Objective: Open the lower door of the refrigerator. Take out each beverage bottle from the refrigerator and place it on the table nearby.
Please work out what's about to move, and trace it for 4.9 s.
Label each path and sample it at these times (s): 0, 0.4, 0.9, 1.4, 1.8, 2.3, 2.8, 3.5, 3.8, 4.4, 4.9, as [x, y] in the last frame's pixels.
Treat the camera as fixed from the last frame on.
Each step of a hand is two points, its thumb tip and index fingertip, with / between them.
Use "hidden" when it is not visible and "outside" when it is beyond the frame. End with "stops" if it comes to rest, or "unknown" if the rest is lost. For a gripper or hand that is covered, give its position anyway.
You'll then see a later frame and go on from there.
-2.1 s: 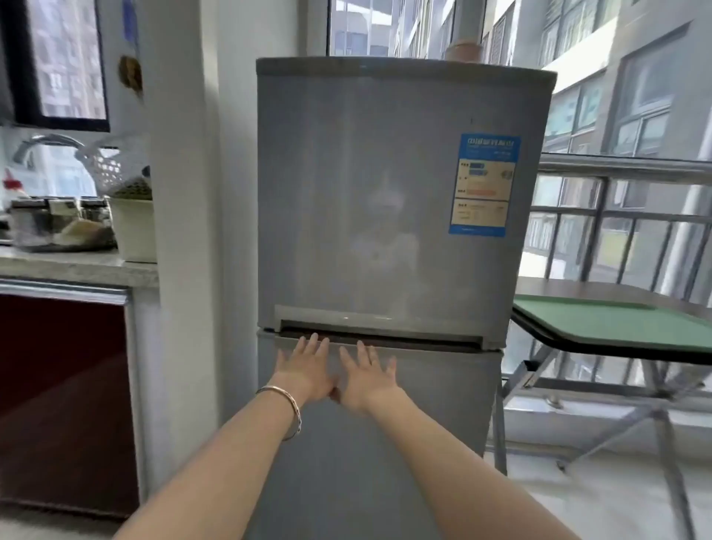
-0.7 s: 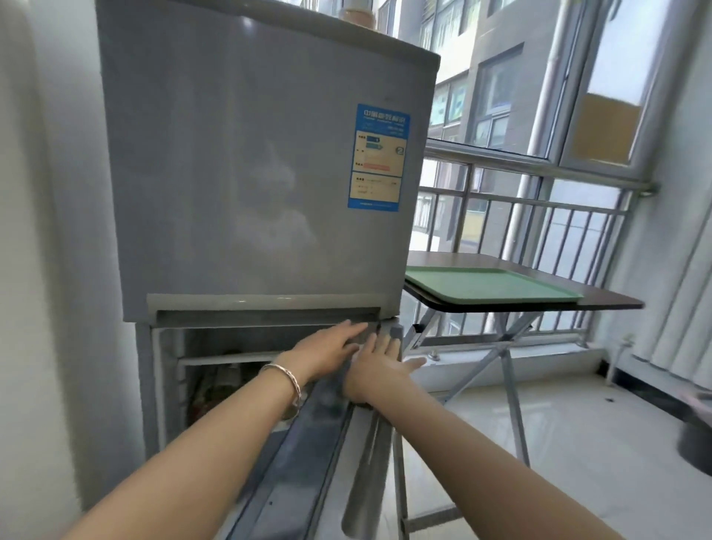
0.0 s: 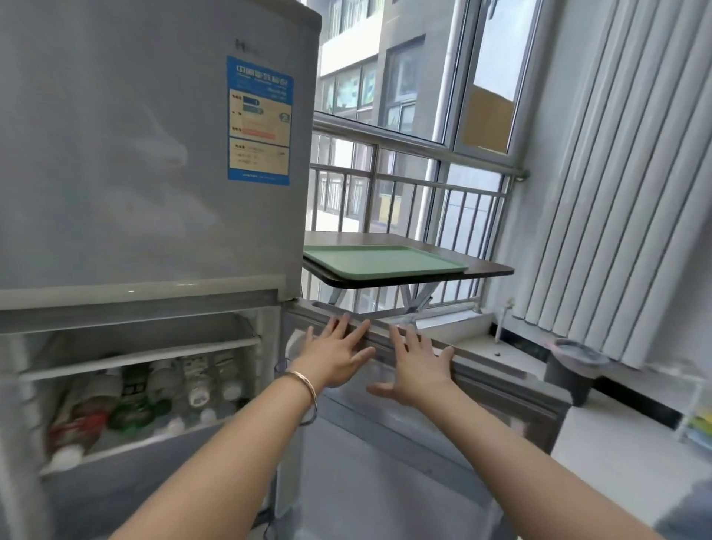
gray lower refrigerator door: [412, 440] [412, 441] [346, 376] stops
tea bottle with white cap and green neck band: [229, 375] [229, 375] [229, 375] [229, 375] [226, 371] [224, 380] [241, 344] [352, 206] [336, 216] stops
left hand: [373, 350]/[368, 319] [363, 349]/[358, 317] [228, 376]/[226, 342] [212, 388]/[207, 362] [212, 394]/[208, 369] [229, 403]/[222, 367] [257, 333]/[255, 318] [355, 198]/[350, 211] [341, 207]/[344, 218] [343, 214]/[341, 220] [236, 312]/[235, 322]
right hand: [367, 386]/[393, 321] [355, 362]/[377, 309] [217, 390]/[221, 339] [215, 414]/[218, 382] [221, 398]/[222, 383] [226, 382]/[216, 356] [240, 349]/[284, 293] [345, 233]/[358, 227] [330, 235]/[349, 226] [337, 238]/[339, 237] [223, 348]/[228, 342]

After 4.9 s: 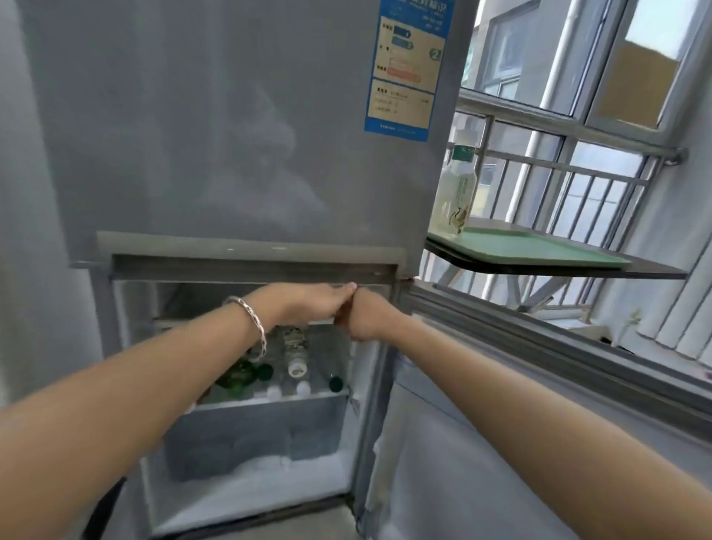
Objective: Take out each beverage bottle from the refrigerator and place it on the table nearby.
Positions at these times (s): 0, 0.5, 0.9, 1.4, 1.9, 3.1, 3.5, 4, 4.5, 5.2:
clear bottle with white cap and yellow label: [295, 351] [295, 351] [303, 343] [327, 353] [394, 275] [498, 190] stops
water bottle with green cap and green label: [264, 365] [264, 365] [264, 365] [264, 365] [264, 365] [264, 365] [264, 365] [264, 365] [270, 354] [284, 356]
left hand: [357, 285]/[349, 296] [297, 360]/[293, 332] [286, 365]/[289, 328] [335, 374]/[320, 341] [413, 258]/[393, 221] [506, 193]/[498, 207] [496, 203]/[496, 204] [337, 315]/[328, 330] [270, 367]/[257, 333] [281, 379]/[274, 333]
right hand: [338, 323]/[341, 316] [300, 357]/[314, 353] [298, 356]/[323, 339] [320, 322]/[331, 325] [372, 303]/[407, 267] [483, 211]/[499, 202] [480, 211]/[484, 208] [321, 343]/[335, 341] [263, 353]/[261, 332] [291, 373]/[281, 340]

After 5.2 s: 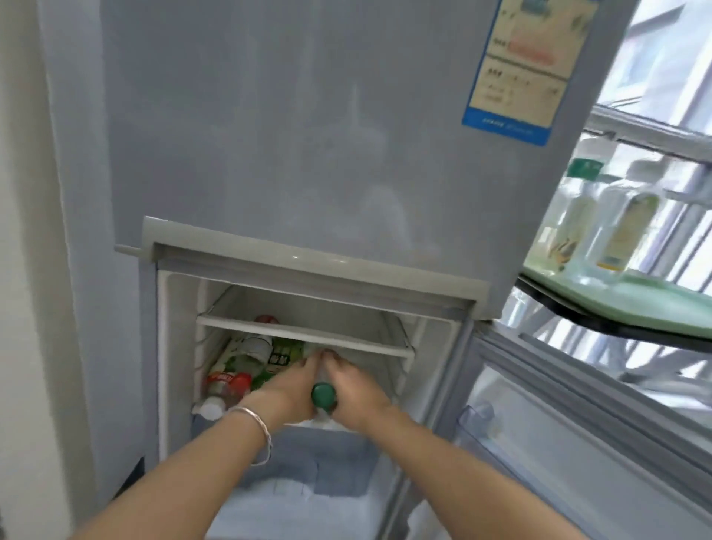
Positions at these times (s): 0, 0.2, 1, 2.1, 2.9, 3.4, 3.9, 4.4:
water bottle with green cap and green label: [324, 381] [358, 389] outside [679, 221] stops
water bottle with red cap and red label: [251, 354] [251, 354] [251, 354] [251, 354] [251, 354] [259, 344] [261, 375] [302, 418]
left hand: [315, 408]/[316, 352] [350, 431]/[366, 370] outside/[695, 125] [703, 248]/[691, 238] [315, 385]/[317, 373] [258, 377]/[258, 345] [249, 381]/[252, 336] [314, 443]/[331, 408]
right hand: [327, 403]/[322, 362] [344, 413]/[346, 372] outside [678, 251]/[675, 243] [310, 395]/[310, 376] [251, 347]/[258, 339] [280, 376]/[257, 349] [296, 423]/[309, 388]

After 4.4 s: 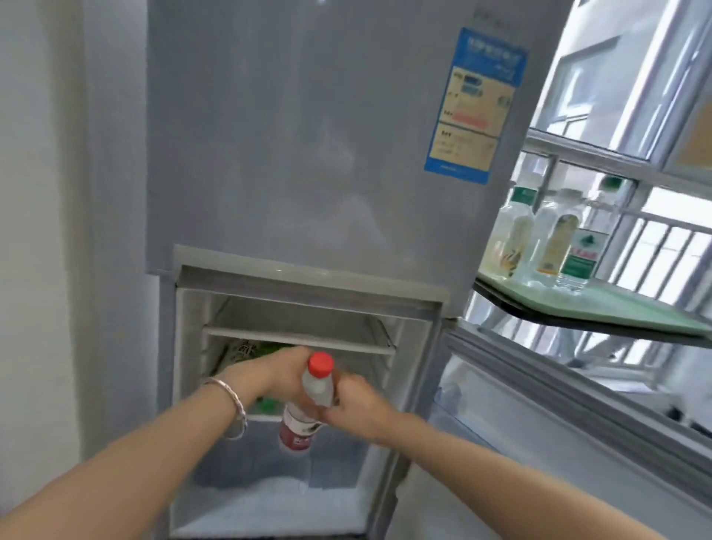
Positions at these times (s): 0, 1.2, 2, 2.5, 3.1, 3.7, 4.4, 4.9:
water bottle with red cap and red label: [307, 403] [563, 225] [535, 227] stops
unlabeled clear bottle with green cap: [366, 408] [366, 408] [366, 408] [366, 408] [357, 392] [351, 389] [458, 326] [623, 223]
left hand: [319, 421]/[330, 394] [577, 222]/[559, 237] [511, 253]/[492, 275] [345, 391]/[338, 394] [338, 400]/[338, 369] [352, 408]/[351, 369] [512, 291]/[481, 252] [618, 274]/[600, 248]
right hand: [302, 408]/[309, 381] [540, 248]/[557, 240] [485, 271]/[489, 264] [344, 405]/[346, 409] [341, 418]/[349, 411] [362, 384]/[361, 366] [431, 354]/[475, 306] [597, 249]/[640, 232]

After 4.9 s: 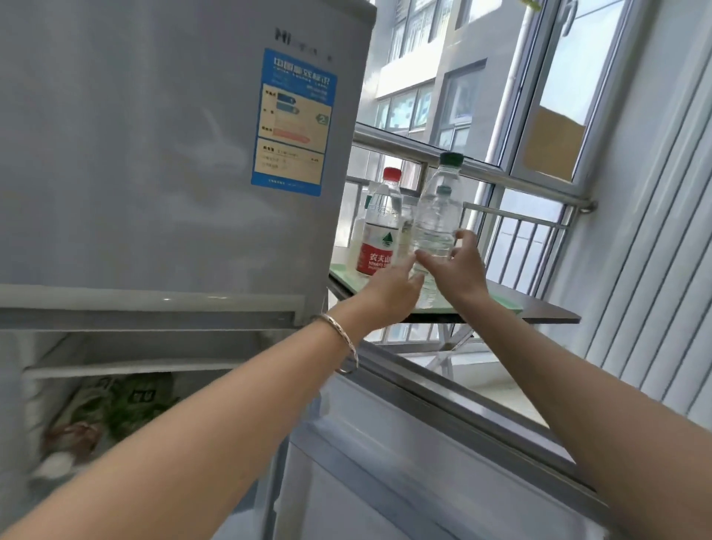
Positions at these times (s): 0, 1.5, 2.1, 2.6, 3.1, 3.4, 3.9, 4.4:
unlabeled clear bottle with green cap: [434, 228] [414, 233] stops
white-capped water bottle with red-white label: [208, 420] [208, 420] [208, 420] [208, 420] [213, 408] [213, 409] [236, 388] [373, 227]
left hand: [423, 274]/[417, 250] [314, 306]/[315, 306] [193, 444]/[199, 396] [184, 440]/[193, 408] [192, 448]/[199, 406] [217, 414]/[210, 387] [261, 370]/[249, 348] [397, 202]/[365, 168]
right hand: [414, 252]/[449, 235] [323, 288]/[324, 295] [203, 445]/[209, 420] [210, 458]/[206, 422] [216, 445]/[211, 417] [219, 390]/[216, 363] [262, 353]/[264, 339] [354, 267]/[368, 245]

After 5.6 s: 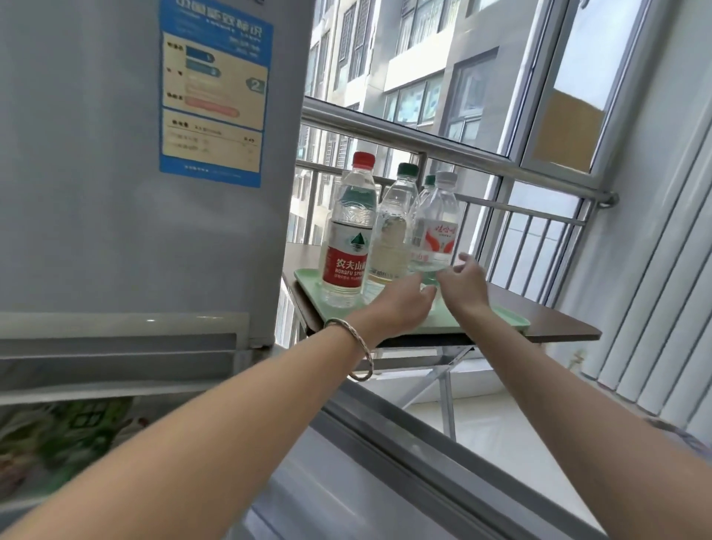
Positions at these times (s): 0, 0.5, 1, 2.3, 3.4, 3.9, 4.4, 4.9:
white-capped water bottle with red-white label: hidden hidden hidden [113, 453] [249, 283] [365, 228] stops
left hand: [433, 286]/[432, 276] [277, 313]/[282, 296] [62, 455]/[71, 429] [87, 487]/[93, 448] [268, 247]/[248, 228] [358, 238]/[360, 236] [312, 288]/[311, 293] [64, 473]/[76, 468]
right hand: [440, 270]/[444, 263] [285, 288]/[279, 284] [76, 441]/[81, 433] [121, 445]/[119, 420] [219, 305]/[300, 243] [344, 237]/[374, 218] [323, 263]/[325, 238] [77, 468]/[78, 429]

